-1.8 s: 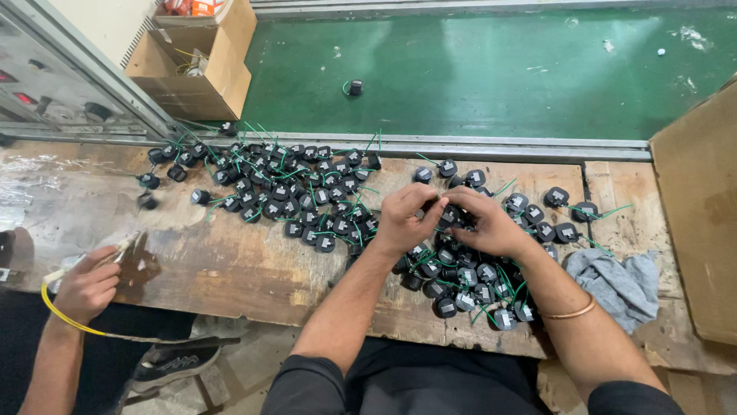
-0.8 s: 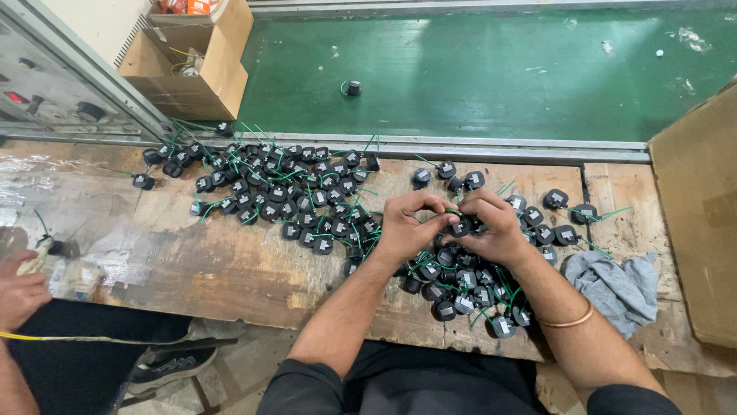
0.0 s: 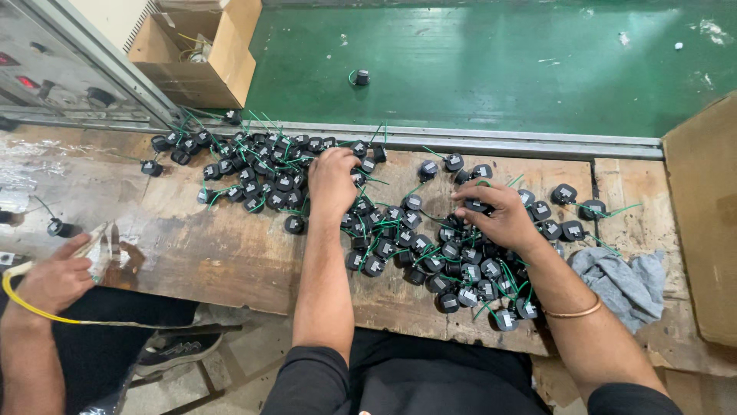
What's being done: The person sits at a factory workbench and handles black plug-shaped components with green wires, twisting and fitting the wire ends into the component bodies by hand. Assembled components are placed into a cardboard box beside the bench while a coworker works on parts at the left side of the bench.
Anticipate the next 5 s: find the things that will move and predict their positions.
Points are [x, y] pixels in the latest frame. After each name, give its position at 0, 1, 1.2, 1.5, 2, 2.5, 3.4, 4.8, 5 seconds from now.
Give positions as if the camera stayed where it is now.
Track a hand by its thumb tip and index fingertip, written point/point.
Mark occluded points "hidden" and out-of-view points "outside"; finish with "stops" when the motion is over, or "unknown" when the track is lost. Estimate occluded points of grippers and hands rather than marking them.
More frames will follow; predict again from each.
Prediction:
bunch of black plugs with green wires: [477, 205] [474, 214] [474, 206] [471, 213] [486, 207] [490, 206] [483, 217] [477, 189] [474, 197]
black plug with green wire: hidden hidden hidden hidden hidden hidden [454, 213] [451, 194] [452, 206]
left hand: [354, 174]/[359, 162] [450, 201]/[458, 197] [459, 214]/[449, 203] [434, 204]/[422, 189] [365, 194]/[375, 187] [375, 186]/[380, 170] [446, 201]/[446, 188] [423, 184]/[431, 182] [436, 187]/[444, 181]
right hand: [459, 213]/[457, 198] [451, 236]/[450, 205] [456, 219]/[461, 197] [453, 229]/[464, 207] [457, 216]/[463, 201] [459, 212]/[465, 198] [455, 229]/[453, 203] [477, 199]/[467, 167] [466, 211]/[459, 177]

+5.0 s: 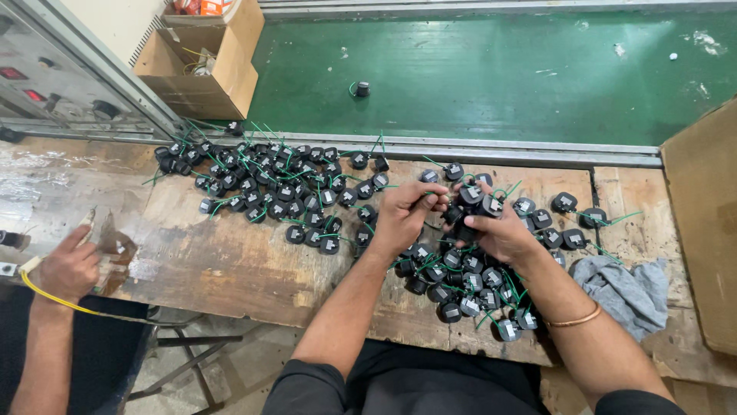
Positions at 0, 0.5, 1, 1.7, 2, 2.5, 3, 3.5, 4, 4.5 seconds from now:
bunch of black plugs with green wires: [474, 205] [483, 200] [488, 205] [489, 203] [487, 197] [478, 192] [484, 194] [477, 200] [475, 206] [480, 210]
black plug with green wire: [453, 214] [463, 212] [469, 220] [470, 209] [469, 197] hidden hidden hidden hidden hidden
black plug with green wire: hidden hidden hidden hidden hidden [432, 207] [456, 212] [456, 223] [472, 226] [479, 230]
left hand: [437, 196]/[445, 190] [448, 208]/[452, 201] [451, 225]/[456, 213] [411, 189]/[406, 177] [380, 194]/[382, 178] [426, 189]/[430, 179] [445, 203]/[449, 193] [455, 211]/[439, 211] [419, 185]/[414, 163] [436, 207]/[448, 194]
right hand: [466, 220]/[460, 186] [471, 214]/[469, 186] [485, 210]/[470, 190] [488, 210]/[481, 183] [488, 203]/[481, 176] [482, 206]/[475, 169] [471, 214]/[479, 171] [467, 228]/[469, 179] [488, 222]/[471, 181] [493, 222]/[471, 187]

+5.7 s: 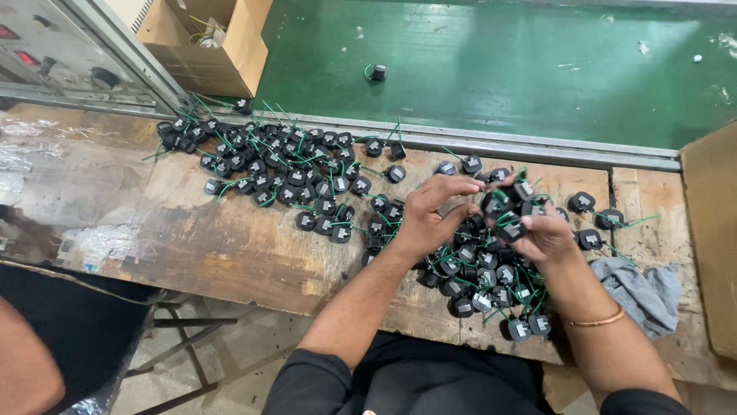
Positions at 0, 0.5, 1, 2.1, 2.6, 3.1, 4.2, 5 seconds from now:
bunch of black plugs with green wires: hidden hidden hidden hidden [455, 171] [499, 158] [555, 142] [534, 149]
left hand: [475, 208]/[472, 191] [443, 175]/[439, 157] [438, 170]/[434, 153] [402, 174]/[399, 166] [454, 152]/[458, 142] [482, 153]/[490, 141] [404, 164]/[413, 156] [471, 152]/[476, 144]

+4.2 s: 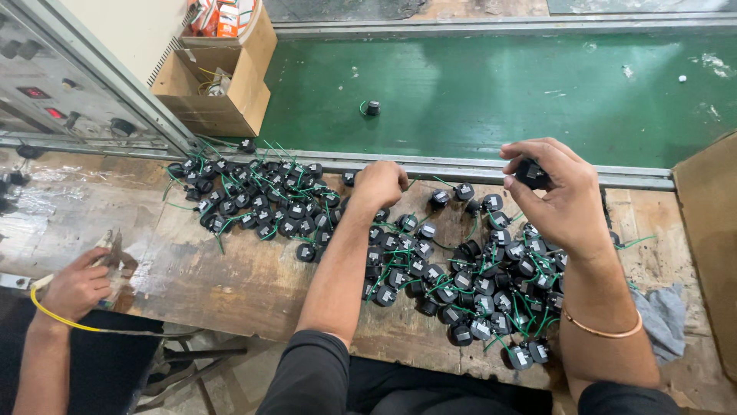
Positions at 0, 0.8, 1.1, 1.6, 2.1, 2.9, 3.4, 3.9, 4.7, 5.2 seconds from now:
bunch of black plugs with green wires: [531, 173] [513, 179] [491, 194] [489, 195] [572, 156] [570, 156] [557, 148] [481, 210] [533, 189] [544, 189]
black plug with green wire: hidden [459, 193] [466, 200] [465, 194] [584, 141] [581, 141] [562, 144] hidden hidden hidden
black plug with green wire: hidden hidden hidden hidden hidden hidden [408, 146] [475, 209] [532, 191] [545, 190]
left hand: [398, 194]/[407, 185] [455, 183]/[458, 176] [472, 181]/[468, 168] [471, 185]/[451, 175] [370, 223]/[382, 189] [384, 214]/[394, 202] [417, 146]/[419, 138] [476, 193]/[477, 175] [346, 208]/[346, 174] [345, 185]/[360, 171]
right hand: [508, 179]/[508, 151] [484, 200]/[495, 143] [466, 219]/[468, 163] [471, 210]/[471, 143] [586, 159]/[585, 114] [576, 154]/[579, 129] [523, 172]/[546, 120] [463, 231]/[460, 200] [489, 206]/[513, 188] [501, 202]/[527, 186]

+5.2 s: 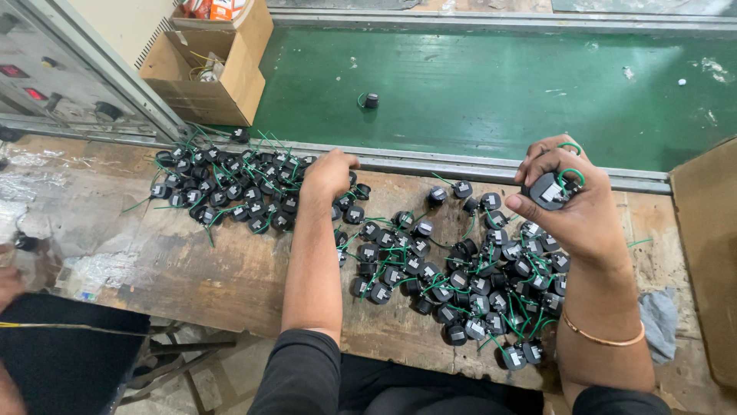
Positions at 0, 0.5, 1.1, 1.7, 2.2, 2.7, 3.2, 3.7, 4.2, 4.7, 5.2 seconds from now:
bunch of black plugs with green wires: [548, 190] [555, 191] [553, 190] [490, 216] [489, 214] [553, 181] [513, 169] [500, 187] [505, 189] [592, 150] [608, 150]
black plug with green wire: [549, 191] [558, 192] [556, 191] [493, 218] [494, 216] [567, 191] hidden hidden hidden hidden hidden
black plug with green wire: [349, 179] [361, 174] [378, 167] [463, 211] [463, 208] [536, 172] [522, 152] [507, 173] [514, 175] hidden hidden
black plug with green wire: hidden hidden hidden hidden hidden hidden [457, 193] [475, 191] [475, 196] [577, 141] [596, 140]
left hand: [341, 180]/[357, 165] [358, 180]/[359, 171] [382, 157]/[385, 152] [468, 192]/[473, 181] [460, 199]/[446, 186] [386, 200]/[391, 189] [457, 190]/[464, 175] [459, 187]/[465, 169] [455, 190]/[446, 170] [415, 218]/[423, 212] [395, 208]/[408, 195]
right hand: [504, 202]/[531, 186] [507, 199]/[537, 184] [503, 198]/[527, 179] [455, 235]/[464, 204] [457, 227]/[460, 193] [511, 193]/[525, 169] [514, 173]/[505, 145] [498, 198]/[490, 163] [497, 206]/[501, 161] [591, 162]/[610, 128] [611, 162]/[631, 130]

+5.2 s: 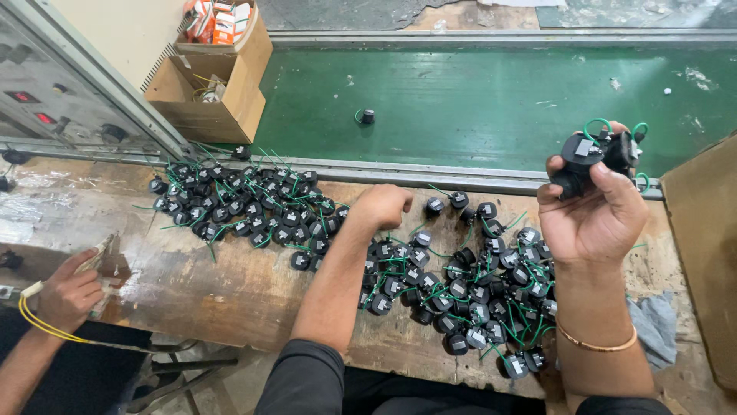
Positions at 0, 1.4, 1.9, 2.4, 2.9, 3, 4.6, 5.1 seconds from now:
bunch of black plugs with green wires: [594, 159] [497, 192] [493, 194] [503, 199] [650, 144] [687, 152] hidden hidden
left hand: [394, 219]/[406, 206] [452, 185]/[447, 152] [441, 185]/[446, 168] [464, 199]/[446, 189] [482, 214]/[477, 198] [485, 216]/[481, 201] [498, 242]/[498, 226] [495, 243]/[494, 231]
right hand: [598, 170]/[615, 140] [481, 213]/[500, 161] [489, 213]/[505, 167] [475, 222]/[512, 179] [648, 156]/[663, 134] [689, 146]/[702, 127] unknown

